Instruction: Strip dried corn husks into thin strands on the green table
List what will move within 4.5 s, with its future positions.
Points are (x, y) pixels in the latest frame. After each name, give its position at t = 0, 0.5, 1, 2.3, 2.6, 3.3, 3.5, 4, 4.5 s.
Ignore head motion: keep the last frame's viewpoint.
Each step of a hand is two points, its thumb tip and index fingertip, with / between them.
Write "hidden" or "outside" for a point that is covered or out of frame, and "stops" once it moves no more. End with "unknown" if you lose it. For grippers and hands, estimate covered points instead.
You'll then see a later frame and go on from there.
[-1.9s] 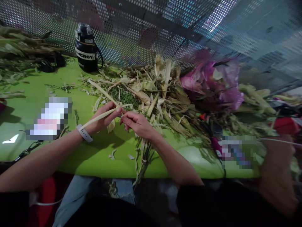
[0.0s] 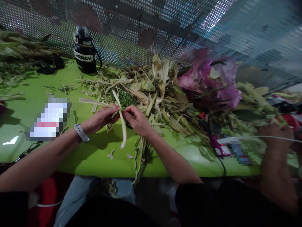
bunch of pale corn husk strips: (120, 110) (121, 110) (122, 119) (126, 132) (120, 114) (124, 119) (118, 109) (117, 110) (120, 110)
left hand: (120, 109)/(119, 114) (121, 113)/(122, 112) (123, 119)/(124, 123) unknown
right hand: (122, 113)/(123, 116) (123, 114)/(125, 118) (128, 107)/(128, 117) (123, 113)/(118, 117) (131, 111)/(123, 106) (133, 102)/(126, 111) (131, 103)/(125, 113) (124, 110)/(125, 120) (128, 106)/(130, 113)

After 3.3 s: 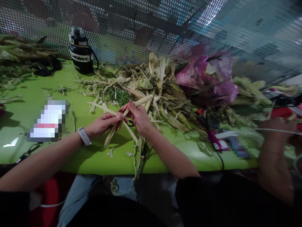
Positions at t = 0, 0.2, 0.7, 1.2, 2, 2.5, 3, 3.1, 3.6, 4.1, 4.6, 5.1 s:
bunch of pale corn husk strips: (121, 117) (116, 108) (115, 109) (118, 109) (115, 106) (116, 103) (119, 111) (120, 113) (114, 108) (116, 107) (110, 111) (112, 106)
left hand: (122, 118)/(123, 121) (116, 109)/(119, 108) (116, 109)/(115, 110) (118, 110)/(119, 109) (116, 109)/(116, 106) (116, 109)/(115, 103) (120, 118)/(120, 117) (120, 119)/(121, 120) (113, 112)/(117, 114) (115, 111)/(117, 113) (107, 112)/(108, 115) (110, 104)/(116, 100)
right hand: (130, 100)/(124, 110) (128, 101)/(123, 112) (121, 109)/(123, 119) (126, 105)/(128, 112) (115, 118)/(117, 117) (121, 114)/(121, 105) (119, 121)/(112, 117) (121, 120)/(114, 115) (119, 118)/(120, 109) (122, 117)/(127, 124) (118, 120)/(124, 127) (121, 114)/(120, 117)

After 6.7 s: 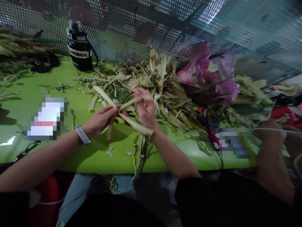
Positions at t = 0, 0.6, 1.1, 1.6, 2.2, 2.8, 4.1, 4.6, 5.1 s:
bunch of pale corn husk strips: (118, 110) (108, 100) (114, 107) (116, 109) (110, 105) (119, 109) (116, 107) (114, 104) (117, 107)
left hand: (120, 108)/(123, 111) (112, 102)/(108, 97) (117, 111)/(121, 105) (122, 114)/(122, 108) (116, 107)/(111, 101) (119, 115)/(118, 106) (118, 108)/(117, 105) (116, 105)/(116, 102) (119, 112)/(120, 108)
right hand: (136, 97)/(133, 94) (110, 119)/(109, 118) (123, 106)/(123, 108) (121, 108)/(122, 110) (117, 113)/(118, 114) (120, 109)/(124, 110) (118, 111)/(120, 113) (119, 115)/(115, 107) (122, 110)/(120, 110)

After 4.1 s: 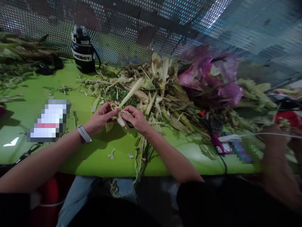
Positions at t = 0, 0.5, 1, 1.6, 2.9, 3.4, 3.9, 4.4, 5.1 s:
bunch of pale corn husk strips: (118, 110) (117, 107) (119, 109) (116, 109) (118, 110) (120, 110) (121, 113) (119, 109) (128, 125)
left hand: (120, 110)/(119, 107) (118, 107)/(118, 104) (122, 115)/(123, 111) (118, 108)/(117, 107) (121, 111)/(118, 111) (122, 114)/(120, 112) (125, 118)/(121, 116) (120, 111)/(121, 111) (127, 127)/(127, 131)
right hand: (120, 114)/(122, 115) (121, 117)/(118, 109) (124, 113)/(122, 112) (125, 109)/(125, 109) (121, 114)/(122, 117) (122, 112)/(125, 111) (123, 111)/(127, 112) (123, 113)/(127, 108) (124, 109)/(124, 112)

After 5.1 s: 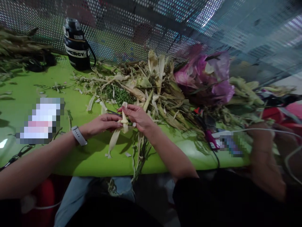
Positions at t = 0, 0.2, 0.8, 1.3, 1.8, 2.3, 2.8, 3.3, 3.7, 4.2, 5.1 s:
bunch of pale corn husk strips: (124, 124) (126, 128) (117, 114) (118, 113) (111, 108) (107, 102) (111, 107) (109, 106) (118, 114) (120, 127) (120, 120)
left hand: (124, 126)/(124, 129) (128, 132)/(127, 136) (121, 113)/(122, 119) (123, 118)/(118, 122) (119, 110)/(114, 111) (112, 102)/(114, 102) (116, 108)/(118, 108) (116, 106)/(115, 105) (121, 110)/(116, 122) unknown
right hand: (120, 107)/(120, 110) (123, 103)/(124, 106) (127, 101)/(127, 118) (127, 100)/(132, 110) (116, 113)/(121, 119) (121, 111)/(124, 110) (109, 124)/(113, 130) (107, 131)/(111, 132) (125, 102)/(120, 108) (126, 102)/(117, 111) (132, 99)/(126, 114)

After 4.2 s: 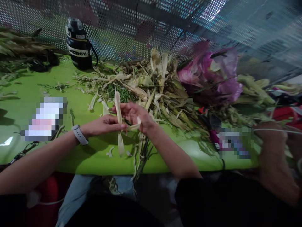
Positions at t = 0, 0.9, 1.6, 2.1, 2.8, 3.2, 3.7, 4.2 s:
bunch of pale corn husk strips: (121, 126) (121, 120) (117, 108) (113, 105) (116, 109) (117, 111) (117, 107) (115, 110)
right hand: (127, 101)/(118, 110) (133, 98)/(127, 113) (135, 97)/(131, 103) (111, 120)/(113, 125) (127, 102)/(126, 117) (123, 105)/(126, 116) (132, 98)/(130, 112) (138, 114)/(133, 121)

